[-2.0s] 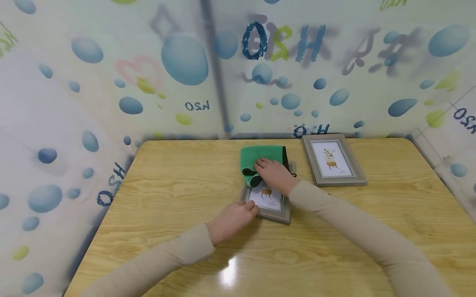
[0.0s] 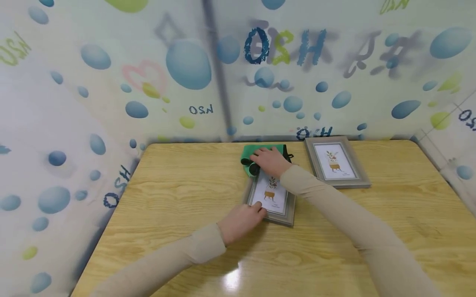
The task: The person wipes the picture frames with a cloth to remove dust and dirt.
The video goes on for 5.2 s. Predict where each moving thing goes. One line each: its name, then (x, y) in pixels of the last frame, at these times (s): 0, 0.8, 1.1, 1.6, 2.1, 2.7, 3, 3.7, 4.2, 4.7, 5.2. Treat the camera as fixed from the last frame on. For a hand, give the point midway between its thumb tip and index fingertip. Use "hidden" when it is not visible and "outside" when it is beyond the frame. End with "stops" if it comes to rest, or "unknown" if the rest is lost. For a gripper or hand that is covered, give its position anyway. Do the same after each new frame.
green cloth with black trim: (264, 157) (251, 171) (253, 161) (254, 164) (248, 172) (261, 156) (270, 166) (258, 204) (258, 208) (264, 186) (258, 189)
left hand: (254, 214) (255, 212) (256, 213) (255, 213) (254, 213) (252, 213) (242, 201) (250, 164) (255, 166) stops
right hand: (251, 162) (239, 183) (243, 170) (241, 175) (240, 183) (256, 162) (265, 175) (252, 218) (250, 222) (251, 200) (247, 201)

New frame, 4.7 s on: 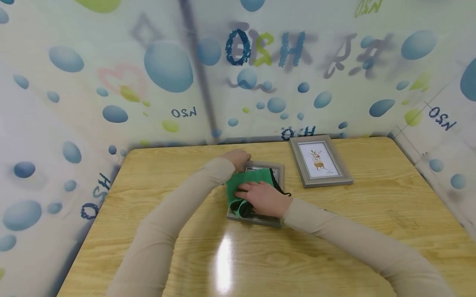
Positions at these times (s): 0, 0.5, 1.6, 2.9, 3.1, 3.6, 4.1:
green cloth with black trim: (251, 188) (245, 191) (243, 188) (284, 175) (295, 172) (307, 174) (326, 162)
gray picture frame with plant print: (258, 193) (258, 192) (258, 191) (232, 186) (218, 182) (192, 177) (190, 177)
left hand: (242, 167) (243, 168) (244, 166) (217, 163) (203, 161) (180, 157) (193, 157)
right hand: (238, 202) (234, 204) (224, 207) (282, 168) (299, 166) (313, 166) (333, 154)

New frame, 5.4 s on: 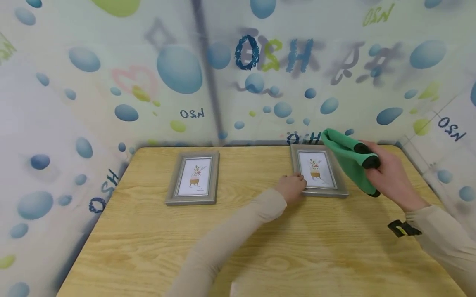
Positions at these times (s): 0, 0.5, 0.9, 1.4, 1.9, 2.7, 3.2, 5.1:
green cloth with black trim: (352, 159) (342, 158) (322, 157) (282, 156) (284, 164) (287, 162) (259, 162) (277, 155)
gray picture frame with plant print: (316, 170) (297, 177) (282, 184) (272, 190) stops
left hand: (299, 191) (277, 195) (262, 205) (254, 213) (251, 211) (251, 216) stops
right hand: (359, 150) (346, 148) (323, 148) (285, 156) (272, 173) (280, 171) (254, 170) (270, 157)

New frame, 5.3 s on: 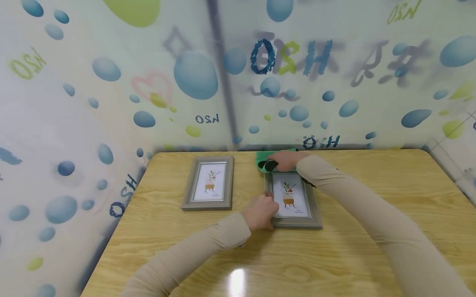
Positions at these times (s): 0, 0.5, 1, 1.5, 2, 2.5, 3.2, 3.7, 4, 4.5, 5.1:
green cloth with black trim: (276, 161) (301, 162) (325, 173) (321, 178) (332, 211) (322, 183) (330, 211) (318, 181) (312, 167) (319, 204) (307, 167)
right hand: (270, 165) (293, 161) (312, 164) (308, 168) (319, 202) (307, 174) (314, 197) unknown

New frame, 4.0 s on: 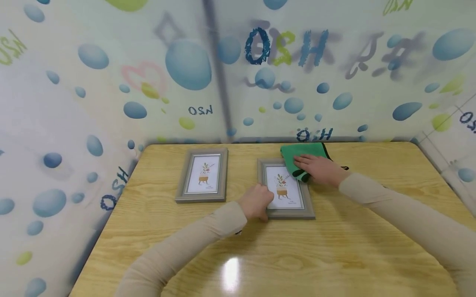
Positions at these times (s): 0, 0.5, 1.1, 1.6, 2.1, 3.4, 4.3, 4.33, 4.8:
green cloth with black trim: (306, 159) (312, 195) (301, 159) (306, 185) (304, 178) (275, 160) (274, 161) (273, 161) (284, 162)
right hand: (299, 168) (308, 206) (297, 169) (307, 196) (307, 189) (272, 173) (265, 172) (266, 173) (285, 180)

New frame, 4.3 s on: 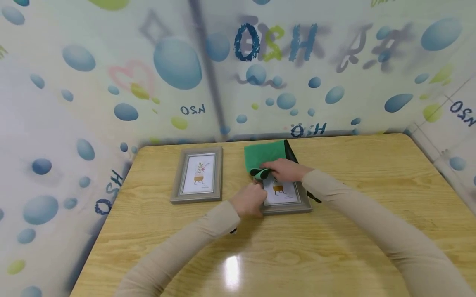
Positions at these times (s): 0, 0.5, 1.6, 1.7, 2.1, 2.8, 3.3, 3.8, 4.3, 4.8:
green cloth with black trim: (268, 158) (279, 159) (270, 165) (270, 165) (288, 166) (268, 171) (291, 176) (292, 177) (291, 177) (279, 175)
left hand: (256, 209) (257, 209) (256, 212) (257, 212) (259, 212) (258, 213) (258, 213) (254, 188) (252, 161) (252, 158)
right hand: (261, 170) (280, 176) (268, 179) (270, 180) (281, 182) (266, 186) (287, 193) (286, 194) (285, 193) (276, 192)

